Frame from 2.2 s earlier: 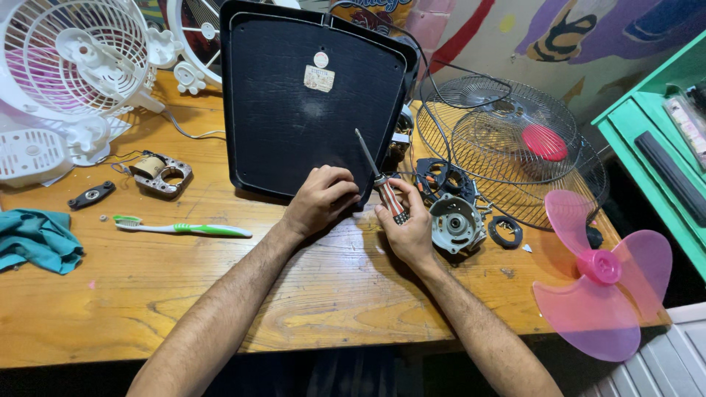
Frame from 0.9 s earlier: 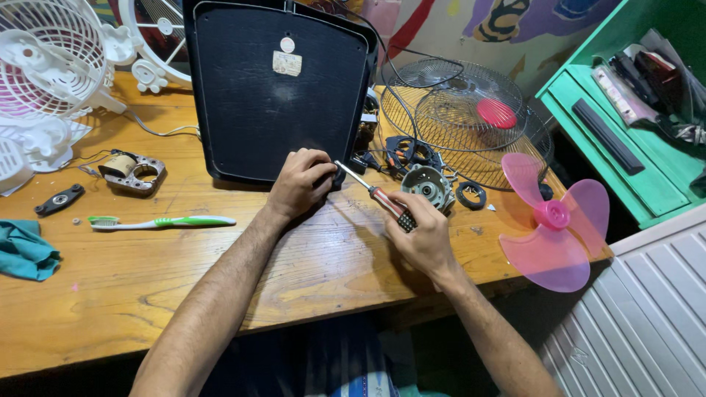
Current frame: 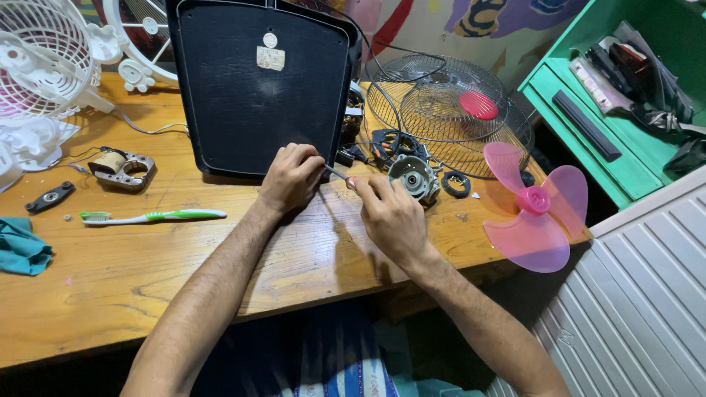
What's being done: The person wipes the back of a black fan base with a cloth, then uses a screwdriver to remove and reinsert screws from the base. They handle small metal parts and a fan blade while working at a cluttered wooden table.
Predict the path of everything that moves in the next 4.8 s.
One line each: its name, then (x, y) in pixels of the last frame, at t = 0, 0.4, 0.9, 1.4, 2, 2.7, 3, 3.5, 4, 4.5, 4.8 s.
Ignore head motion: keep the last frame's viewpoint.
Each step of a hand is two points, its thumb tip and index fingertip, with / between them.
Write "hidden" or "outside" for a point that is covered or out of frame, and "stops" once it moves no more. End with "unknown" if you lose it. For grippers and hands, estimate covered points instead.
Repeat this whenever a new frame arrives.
screwdriver with stars-and-stripes handle: (352, 182) (339, 181) (334, 182) (330, 177) (334, 178) (333, 177) (330, 177) (329, 175) (331, 177) (331, 182) (332, 176)
right hand: (369, 198)/(361, 183) (344, 199)/(339, 189) (329, 208)/(335, 184) (342, 195)/(334, 177) (346, 205)/(350, 177) (324, 202)/(350, 178) (335, 202)/(330, 183) (337, 205)/(339, 179) (329, 202)/(336, 176) (353, 207)/(337, 184) (329, 204)/(335, 176)

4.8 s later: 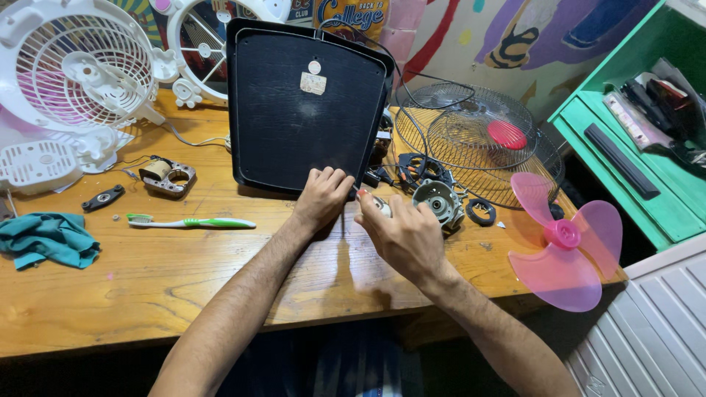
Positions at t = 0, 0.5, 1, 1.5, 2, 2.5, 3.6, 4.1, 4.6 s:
right hand: (357, 220)/(365, 193) (378, 210)/(376, 185) (358, 215)/(368, 190) (373, 216)/(363, 198) (355, 222)/(360, 192) (356, 213)/(365, 196) (362, 217)/(369, 187) (363, 213)/(371, 195) (378, 208)/(364, 194)

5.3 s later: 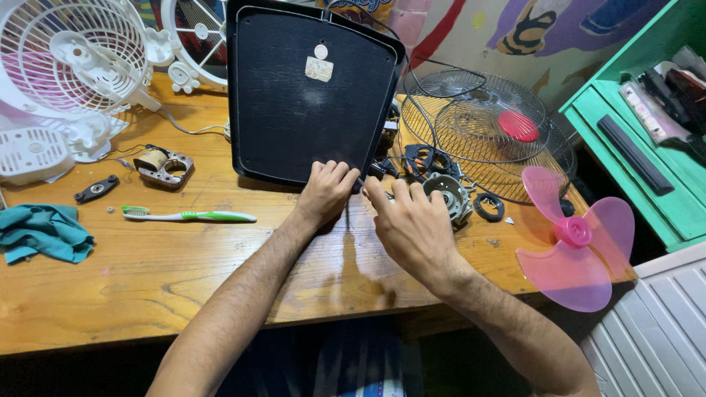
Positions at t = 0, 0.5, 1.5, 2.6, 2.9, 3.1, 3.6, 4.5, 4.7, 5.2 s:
right hand: (384, 209)/(374, 180) (367, 207)/(385, 186) (360, 205)/(382, 196) (362, 202)/(390, 187) (349, 208)/(378, 196) (380, 194)/(372, 179) (364, 206)/(377, 190) (363, 211)/(378, 190) (370, 209)/(383, 186) (380, 212)/(395, 187)

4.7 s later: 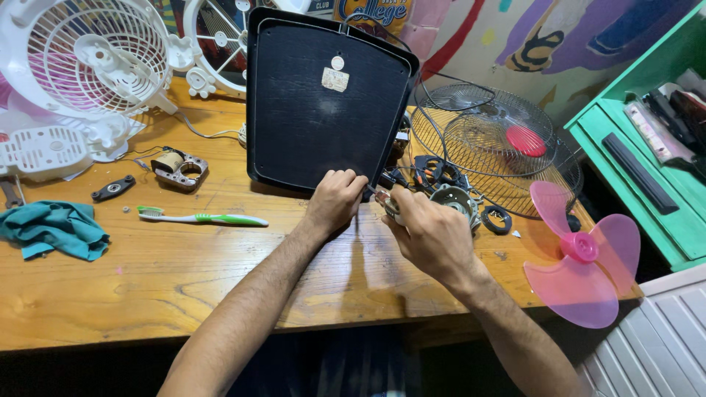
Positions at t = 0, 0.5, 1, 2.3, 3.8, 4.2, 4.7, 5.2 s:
screwdriver with stars-and-stripes handle: (379, 195) (387, 196) (366, 198) (355, 213) (336, 206) stops
small metal screw: hidden hidden hidden hidden hidden (487, 199) (499, 196) (483, 178)
left hand: (361, 186)/(362, 184) (358, 186)/(359, 182) (316, 186)/(312, 182) (310, 208)/(310, 205) (500, 217)/(489, 210) (501, 217)/(488, 210) (499, 217)/(493, 208) (484, 191)/(487, 173)
right hand: (383, 218)/(397, 196) (393, 221)/(409, 197) (391, 219)/(397, 196) (385, 226)/(384, 200) (500, 211)/(498, 207) (498, 212)/(498, 209) (505, 203)/(509, 204) (488, 182)/(483, 172)

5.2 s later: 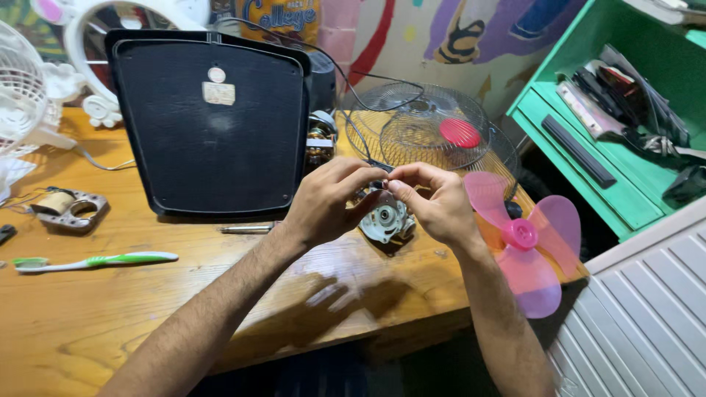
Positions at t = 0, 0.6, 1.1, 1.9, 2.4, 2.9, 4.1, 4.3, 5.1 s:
small metal screw: (384, 183) (250, 215) (142, 217) (23, 212) outside hidden outside outside outside
left hand: (383, 197)/(382, 178) (239, 224)/(239, 216) (93, 244)/(85, 229) outside outside outside outside outside outside
right hand: (393, 186)/(389, 176) (260, 211)/(259, 210) (148, 216)/(149, 214) (33, 211)/(35, 212) outside (2, 196)/(1, 202) outside outside outside/(6, 236)

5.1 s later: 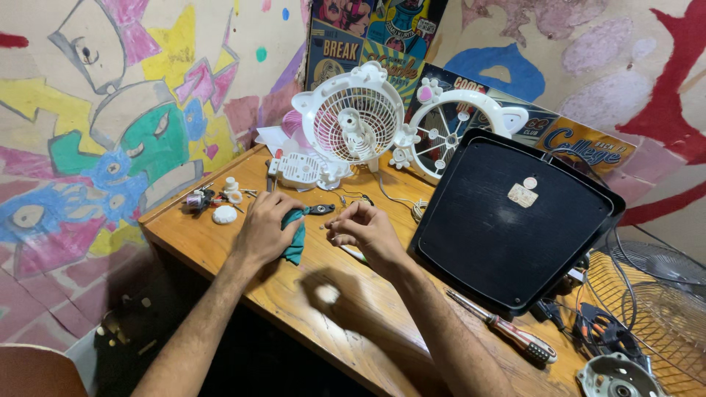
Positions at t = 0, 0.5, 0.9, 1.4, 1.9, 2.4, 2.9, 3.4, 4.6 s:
small metal screw: (327, 226) (339, 222) (353, 214) (385, 197) (427, 209) hidden hidden hidden hidden
left hand: (302, 219)/(302, 210) (333, 228)/(334, 217) (346, 223)/(348, 216) (383, 195)/(381, 188) (423, 209)/(422, 201) (421, 228)/(417, 211) stops
right hand: (338, 222)/(341, 220) (346, 222)/(343, 224) (356, 218)/(354, 219) (389, 205)/(386, 193) (429, 221)/(428, 212) (422, 249)/(423, 240) (417, 249)/(419, 244) stops

